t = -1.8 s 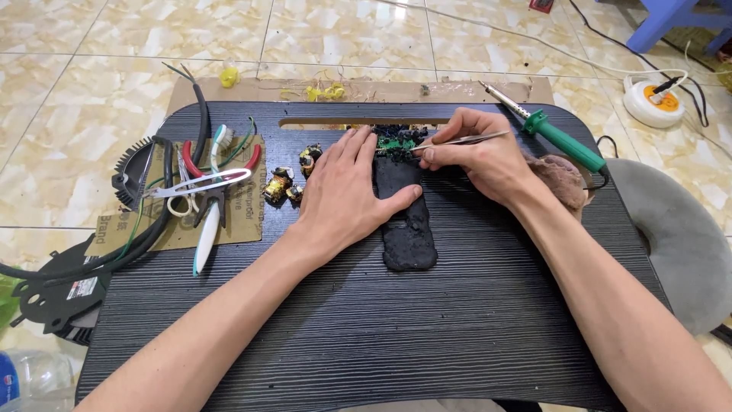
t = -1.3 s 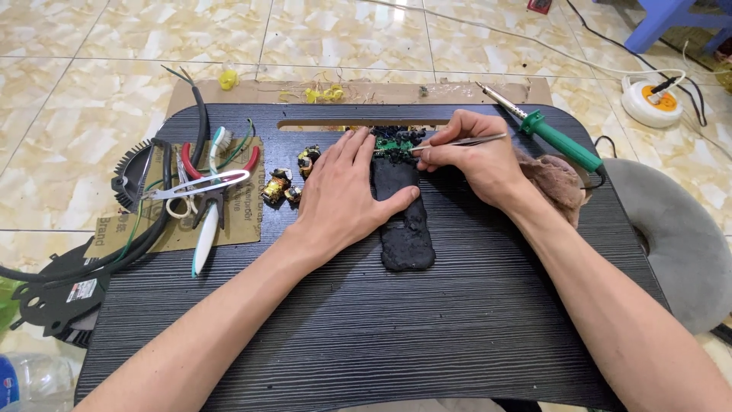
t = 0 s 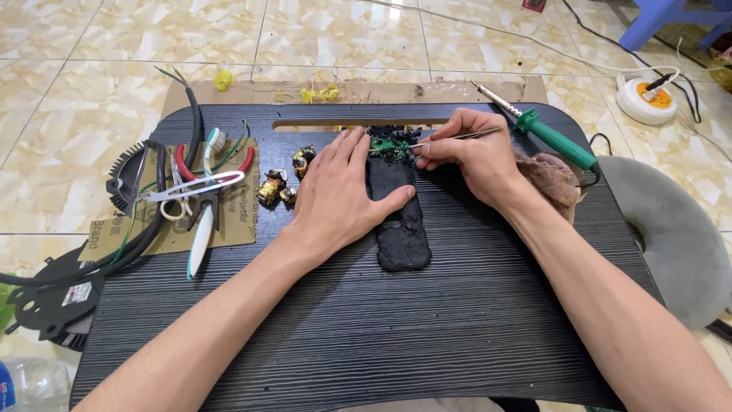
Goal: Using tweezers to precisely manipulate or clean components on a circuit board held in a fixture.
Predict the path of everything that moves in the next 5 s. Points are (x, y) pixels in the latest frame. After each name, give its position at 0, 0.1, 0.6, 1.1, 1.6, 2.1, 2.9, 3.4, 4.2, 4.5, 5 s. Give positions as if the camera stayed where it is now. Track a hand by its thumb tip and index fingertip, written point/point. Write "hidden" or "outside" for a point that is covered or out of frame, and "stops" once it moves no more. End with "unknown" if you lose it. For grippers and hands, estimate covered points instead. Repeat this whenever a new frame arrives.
metal tweezers: (456, 137) (455, 136) (458, 136) (458, 137) (461, 130) (443, 139) (448, 135) (474, 141) (438, 101) (436, 107) (443, 138)
left hand: (410, 191)/(367, 139) (410, 191)/(367, 139) (409, 191)/(366, 139) (411, 189)/(366, 139) (411, 187)/(366, 138) (410, 189)/(364, 137) (410, 190)/(365, 139) (405, 190)/(359, 138) (395, 184)/(361, 135) (400, 189)/(364, 143) (410, 197)/(365, 144)
right hand: (421, 150)/(432, 140) (421, 148)/(432, 138) (425, 145)/(436, 135) (424, 148)/(436, 138) (429, 135)/(441, 126) (409, 150)/(416, 135) (413, 137)/(419, 130) (435, 150)/(442, 145) (413, 88)/(402, 100) (410, 93)/(397, 99) (410, 146)/(406, 137)

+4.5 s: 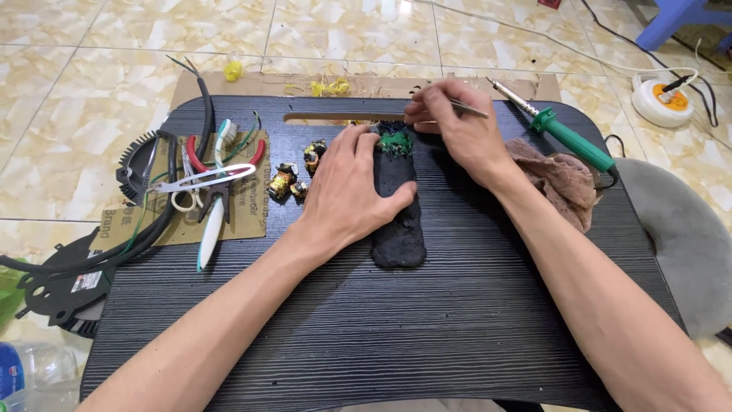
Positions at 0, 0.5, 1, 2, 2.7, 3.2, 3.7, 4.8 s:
metal tweezers: (453, 103) (459, 135) (455, 136) (437, 157) (443, 148) (447, 139) (430, 159) (444, 141)
left hand: (413, 186)/(378, 138) (423, 194)/(379, 139) (430, 202)/(376, 135) stops
right hand: (427, 87)/(412, 94) (424, 142)/(421, 133) (418, 146)/(418, 134) (404, 156)/(405, 156) (403, 157)/(408, 146) (411, 144)/(415, 133) (396, 156)/(398, 154) (406, 149)/(409, 138)

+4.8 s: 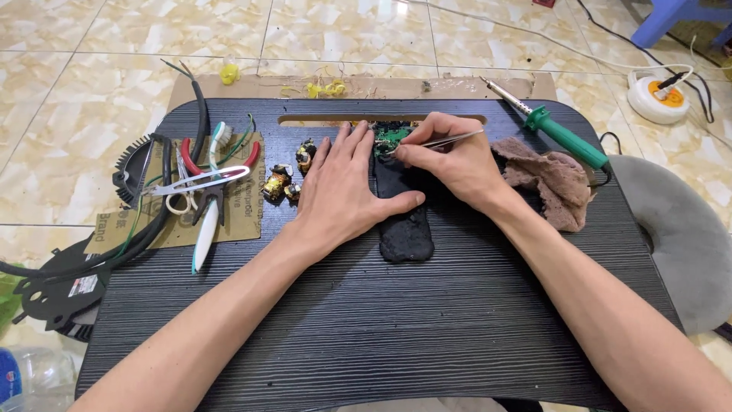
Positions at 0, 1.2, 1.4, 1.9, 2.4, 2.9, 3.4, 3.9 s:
metal tweezers: (437, 142) (441, 143) (443, 141) (423, 177) (442, 152) (438, 161) (429, 169) (449, 142)
right hand: (399, 151)/(402, 139) (393, 149)/(400, 144) (401, 151)/(406, 141) (388, 167)/(398, 178) (398, 152)/(409, 155) (398, 161)/(404, 161) (393, 163)/(398, 168) (407, 154)/(411, 142)

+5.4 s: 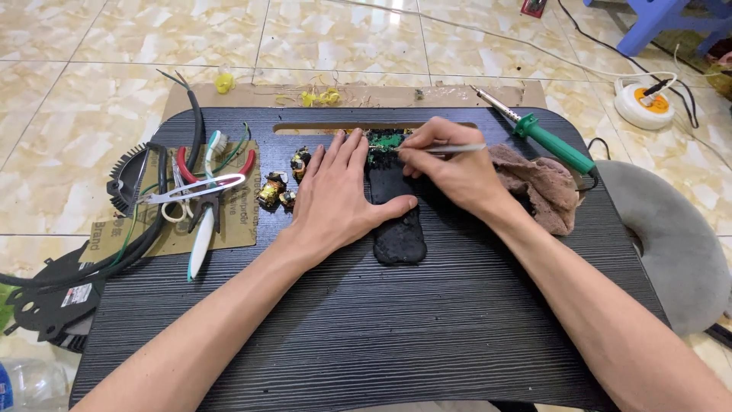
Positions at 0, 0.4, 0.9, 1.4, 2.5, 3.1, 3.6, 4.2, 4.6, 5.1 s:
black-coated green circuit board: (393, 196) (394, 196) (395, 195) (393, 196) (393, 193) (393, 193) (390, 191) (392, 182) (399, 143) (386, 121)
metal tweezers: (439, 149) (444, 147) (450, 140) (447, 147) (458, 142) (433, 175) (462, 135) (465, 136) (488, 124) (482, 120)
left hand: (414, 204)/(364, 141) (413, 203)/(365, 140) (415, 203)/(365, 141) (415, 204)/(365, 141) (414, 202)/(365, 140) (413, 203)/(366, 141) (417, 194)/(358, 158) (414, 200)/(360, 171) (405, 167)/(371, 148) (364, 108)/(381, 121)
right hand: (399, 155)/(404, 147) (401, 161)/(406, 152) (409, 143)/(413, 138) (415, 156)/(416, 148) (418, 154)/(423, 143) (404, 164)/(407, 175) (423, 138)/(430, 131) (424, 140)/(431, 132) (452, 117)/(461, 114) (462, 109)/(468, 109)

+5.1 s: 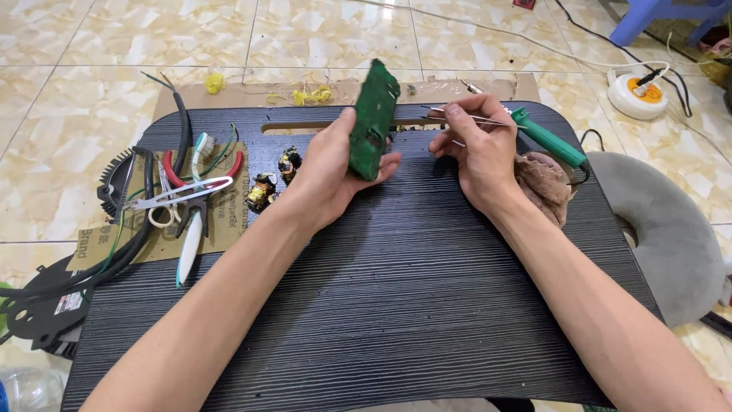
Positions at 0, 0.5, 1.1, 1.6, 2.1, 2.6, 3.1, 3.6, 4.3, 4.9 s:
black-coated green circuit board: (373, 120) (350, 119) (364, 164) (377, 190) (369, 192) stops
metal tweezers: (470, 117) (461, 116) (435, 84) (430, 94) (436, 143) (438, 147) (441, 145) (426, 156) (429, 158) (435, 160)
left hand: (350, 108)/(369, 120) (317, 117)/(343, 120) (356, 194)/(348, 166) (374, 224)/(363, 188) (385, 211)/(349, 177) (388, 207)/(347, 179) (387, 210)/(350, 178) (390, 211)/(352, 179) (388, 210)/(352, 177) (389, 208)/(346, 175)
right hand: (450, 106)/(456, 106) (443, 100)/(433, 97) (420, 67)/(410, 72) (409, 83)/(401, 87) (405, 153)/(401, 145) (398, 158)/(410, 156) (402, 155)/(407, 147) (387, 163)/(389, 154) (392, 167)/(395, 161) (393, 171)/(399, 164)

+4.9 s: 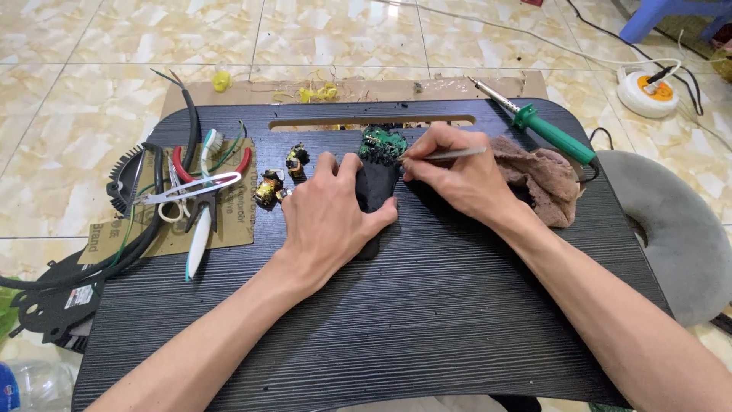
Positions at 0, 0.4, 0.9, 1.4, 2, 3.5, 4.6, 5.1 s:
metal tweezers: (444, 156) (424, 189) (455, 135) (447, 143) (426, 183) (440, 153) (439, 150) (437, 144)
right hand: (401, 167)/(407, 160) (397, 168)/(401, 185) (422, 142)/(422, 132) (415, 155)/(415, 141) (399, 172)/(388, 179) (403, 158)/(404, 146) stops

